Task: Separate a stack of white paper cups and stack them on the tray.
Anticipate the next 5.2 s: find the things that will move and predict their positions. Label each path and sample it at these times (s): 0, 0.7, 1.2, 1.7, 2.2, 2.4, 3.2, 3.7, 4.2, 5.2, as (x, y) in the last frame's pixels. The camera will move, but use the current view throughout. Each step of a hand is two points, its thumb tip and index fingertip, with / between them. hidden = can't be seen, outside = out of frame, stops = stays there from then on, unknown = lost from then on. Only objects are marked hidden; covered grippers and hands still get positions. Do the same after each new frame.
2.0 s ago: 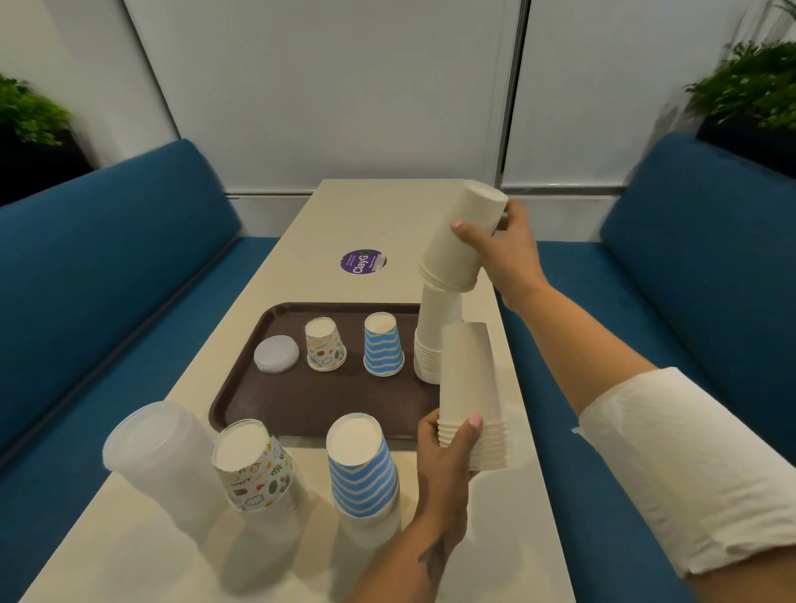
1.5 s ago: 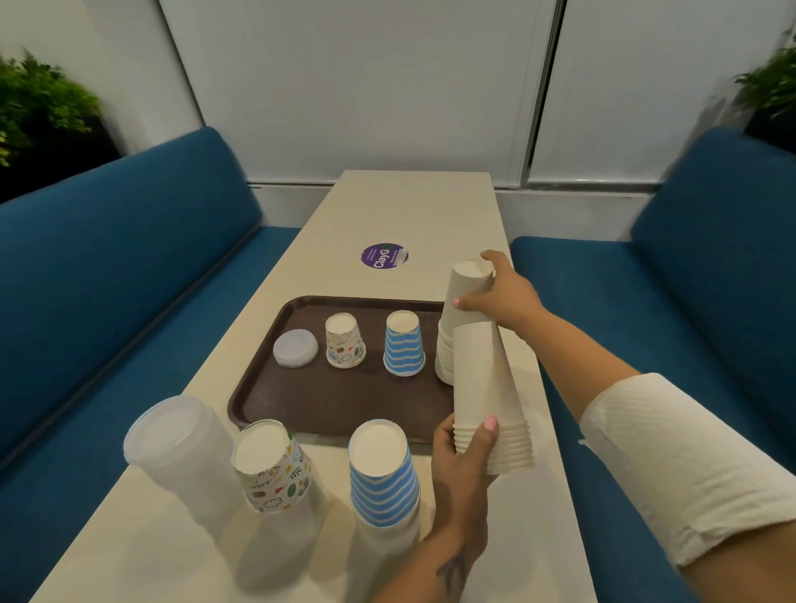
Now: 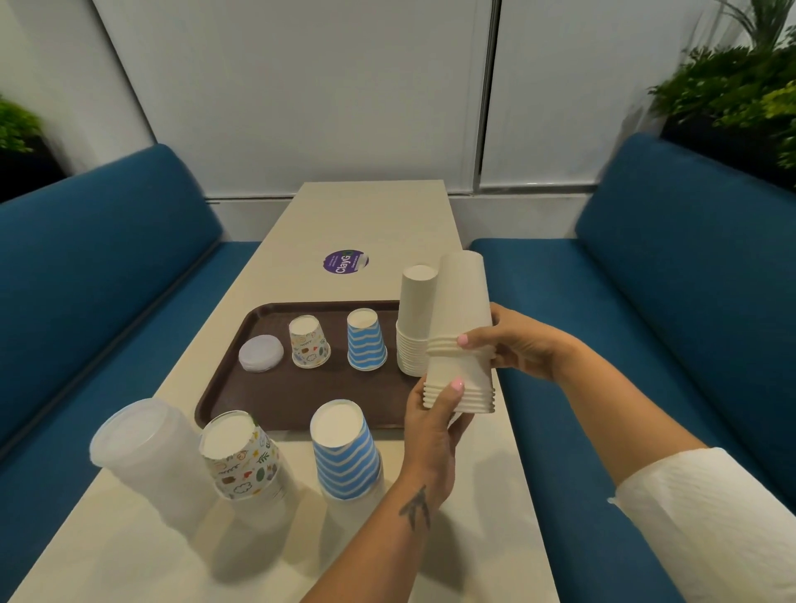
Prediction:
stack of white paper cups: (459, 375) (439, 373) (422, 356) (429, 339) (453, 324) (457, 322) (449, 362) (429, 369) (425, 361) (451, 303)
few nested white paper cups: (459, 301) (435, 217) (415, 264) (416, 284) (416, 284) (416, 284) (416, 284) (416, 284) hidden hidden
few nested white paper cups: hidden hidden hidden hidden hidden hidden (466, 276) (440, 203) (417, 265) (414, 275)
left hand: (467, 381)/(447, 368) (423, 394)/(421, 393) (401, 386)/(414, 373) (417, 357)/(422, 365) (429, 351)/(438, 340) (447, 346)/(442, 343) (431, 370)/(443, 359) (390, 390)/(428, 374) (383, 383)/(420, 366) (403, 330)/(436, 321)
right hand: (456, 347)/(453, 315) (414, 268)/(448, 223) (411, 305)/(434, 257) (448, 276)/(456, 267) (456, 379)/(438, 319) (457, 378)/(441, 315) (460, 329)/(450, 283) (412, 258)/(442, 210) (404, 306)/(424, 261) (448, 276)/(449, 243)

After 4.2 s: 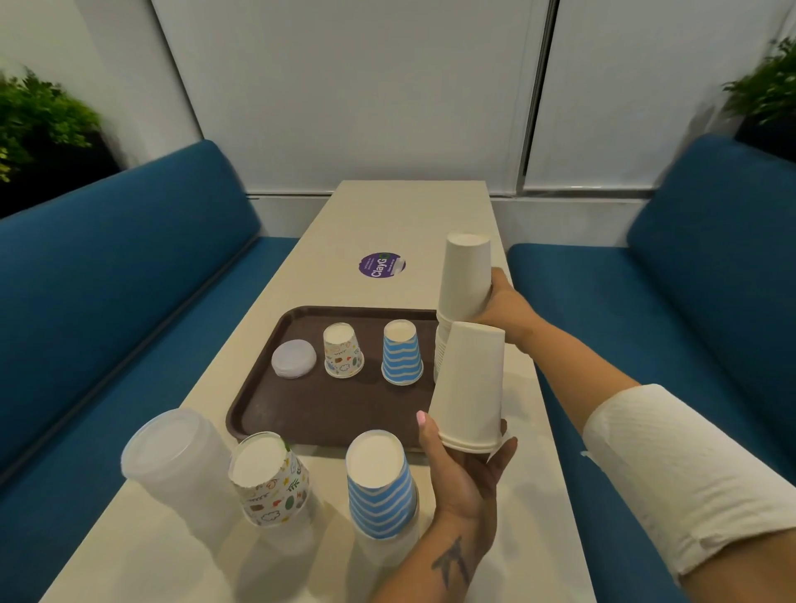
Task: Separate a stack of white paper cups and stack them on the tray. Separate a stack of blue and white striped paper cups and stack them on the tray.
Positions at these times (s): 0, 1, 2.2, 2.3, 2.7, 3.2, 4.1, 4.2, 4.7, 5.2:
stack of white paper cups: (469, 387) (505, 328) (467, 289) stops
stack of blue and white striped paper cups: (381, 492) (381, 492) (381, 492) (381, 492) (381, 492) (381, 492) (382, 476) (384, 476) (377, 439) (403, 429)
few nested white paper cups: (464, 279) (467, 296) hidden hidden hidden hidden hidden hidden hidden hidden
left hand: (423, 409)/(464, 392) (453, 359)/(487, 347) (453, 288)/(451, 272) (449, 285)/(451, 268) (412, 262)/(422, 229) (334, 360)/(367, 336) (400, 551)/(385, 501) (407, 553)/(381, 497) (388, 472)/(385, 434) (407, 436)/(418, 422)
right hand: (447, 322)/(471, 273) (509, 301)/(509, 262) (458, 290)/(469, 238) (457, 292)/(469, 238) (466, 256)/(487, 217) (419, 397)/(411, 387) (358, 543)/(383, 458) (359, 527)/(381, 452) (369, 444)/(367, 421) (403, 427)/(394, 406)

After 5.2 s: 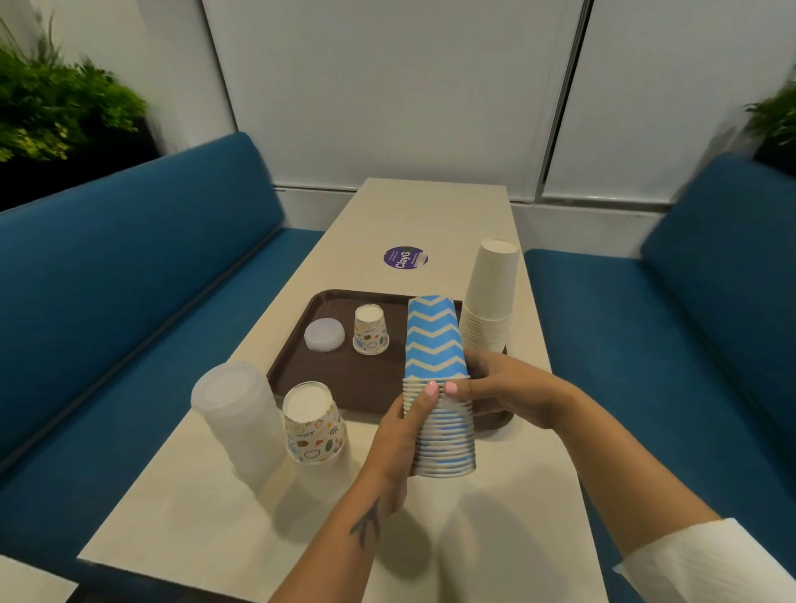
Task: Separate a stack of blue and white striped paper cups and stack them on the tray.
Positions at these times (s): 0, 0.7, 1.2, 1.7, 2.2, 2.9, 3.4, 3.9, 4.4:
stack of blue and white striped paper cups: (438, 385) (421, 420) (411, 417) (409, 422) (413, 417) (418, 380) (424, 412) (418, 406) (414, 409)
few nested blue striped paper cups: hidden (414, 296) (413, 261) (412, 297) (410, 319) (401, 298) (401, 298) (401, 298) hidden
few nested blue striped paper cups: hidden hidden hidden hidden hidden (408, 338) (419, 320) (431, 271) (419, 290)
left hand: (444, 388)/(448, 384) (427, 405)/(433, 407) (413, 407)/(421, 414) (410, 413)/(420, 419) (416, 405)/(421, 417) (443, 404)/(434, 381) (446, 422)/(431, 396) (443, 432)/(427, 407) (437, 435)/(422, 412)
right hand: (438, 384)/(428, 369) (411, 314)/(412, 310) (404, 276)/(432, 256) (407, 313)/(435, 275) (416, 321)/(423, 293) (399, 365)/(406, 353) (408, 341)/(417, 331) (412, 288)/(436, 269) (406, 313)/(432, 286)

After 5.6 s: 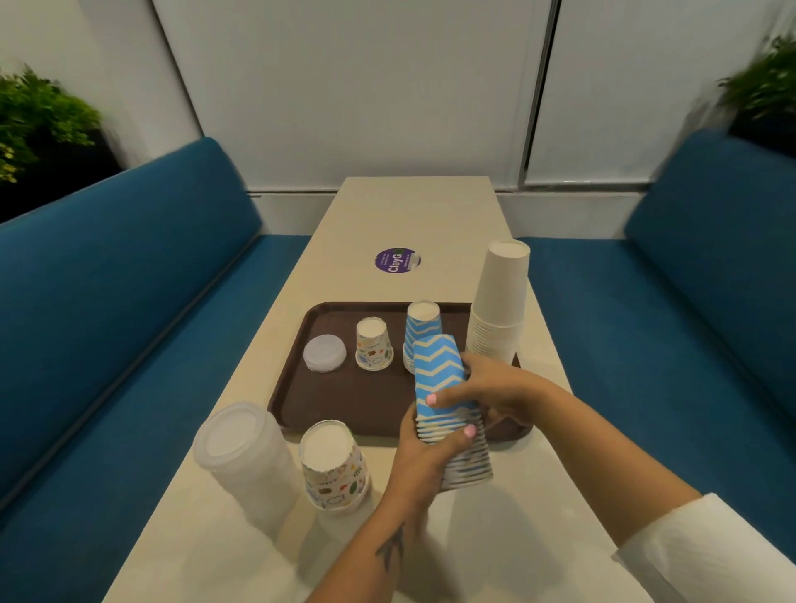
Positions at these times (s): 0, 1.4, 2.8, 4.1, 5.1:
stack of blue and white striped paper cups: (449, 413) (443, 429) (450, 400) (445, 414) (438, 381)
few nested blue striped paper cups: (442, 375) (419, 272) (410, 315) (410, 315) hidden
few nested blue striped paper cups: hidden hidden (438, 369) (414, 286) (414, 315)
left hand: (482, 435)/(451, 399) (475, 445)/(452, 425) (474, 410)/(450, 390) (461, 429)/(439, 418) (445, 389)/(441, 389)
right hand: (420, 406)/(421, 386) (404, 292)/(436, 260) (403, 341)/(414, 336) (404, 281)/(410, 255) (402, 336)/(416, 330)

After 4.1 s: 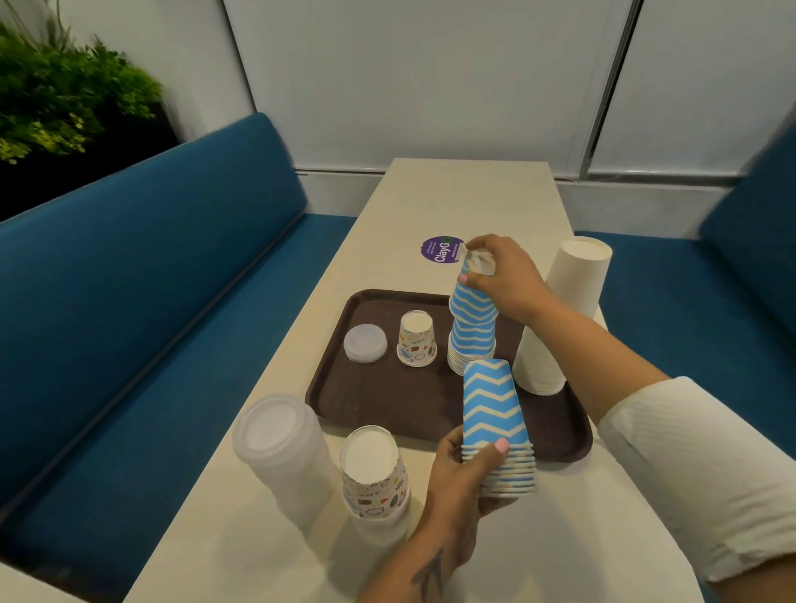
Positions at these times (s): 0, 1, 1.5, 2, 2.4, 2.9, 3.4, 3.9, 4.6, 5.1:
stack of blue and white striped paper cups: (496, 428) (492, 392) (500, 428) (492, 407) (486, 409) (486, 401) (496, 374) (503, 416) (491, 405) (489, 394)
few nested blue striped paper cups: (475, 286) (480, 323) (480, 323) (480, 323) hidden hidden hidden hidden hidden hidden
few nested blue striped paper cups: hidden (498, 370) (515, 361) (493, 265) (475, 301) (471, 325) (471, 325) (471, 325) (471, 325) hidden
few nested blue striped paper cups: hidden hidden hidden hidden hidden hidden (496, 350) (506, 334) (492, 267) (476, 284)
left hand: (515, 450)/(486, 430) (503, 405)/(492, 400) (521, 453)/(488, 415) (503, 446)/(477, 422) (498, 447)/(472, 423) (502, 433)/(470, 418) (513, 408)/(481, 391) (512, 428)/(482, 403) (503, 435)/(479, 411) (500, 419)/(472, 400)
right hand: (459, 276)/(467, 248) (456, 339)/(469, 332) (483, 317)/(500, 312) (474, 245)/(505, 212) (462, 296)/(479, 255) (465, 278)/(481, 257) (461, 315)/(486, 300) (473, 300)/(489, 298) (472, 227)/(509, 218) (453, 276)/(482, 243)

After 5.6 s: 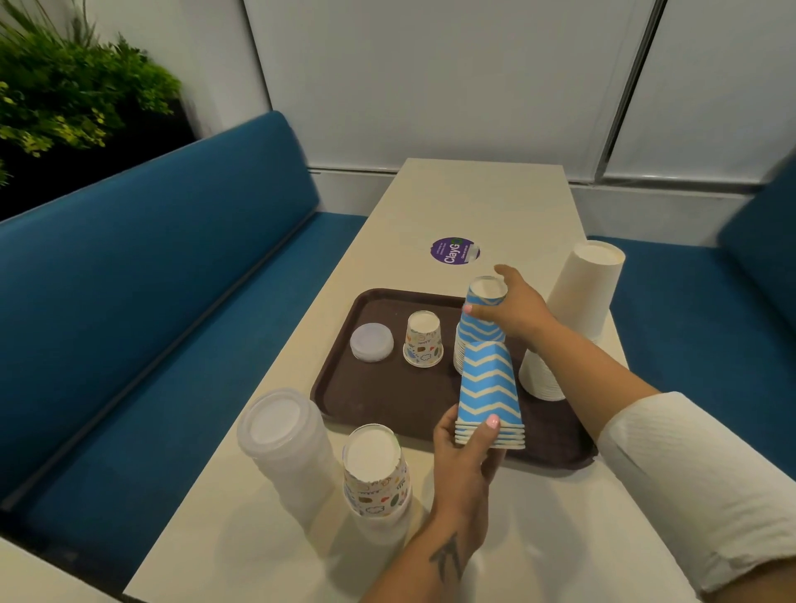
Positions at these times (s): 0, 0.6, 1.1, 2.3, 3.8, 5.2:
stack of blue and white striped paper cups: (489, 395) (491, 369) (492, 399) (482, 379) (490, 386) (502, 360)
blue striped paper cup: hidden (491, 355) (494, 339) (482, 300) (484, 321) hidden
few nested blue striped paper cups: hidden hidden hidden hidden (502, 260) (489, 297)
left hand: (506, 417)/(475, 405) (495, 393)/(478, 380) (507, 416)/(476, 397) (496, 408)/(472, 398) (470, 406)/(482, 391) (475, 379)/(494, 360)
right hand: (462, 304)/(494, 268) (469, 329)/(487, 321) (480, 309)/(500, 304) (473, 301)/(488, 268) (484, 233)/(519, 215) (476, 343)/(491, 323)

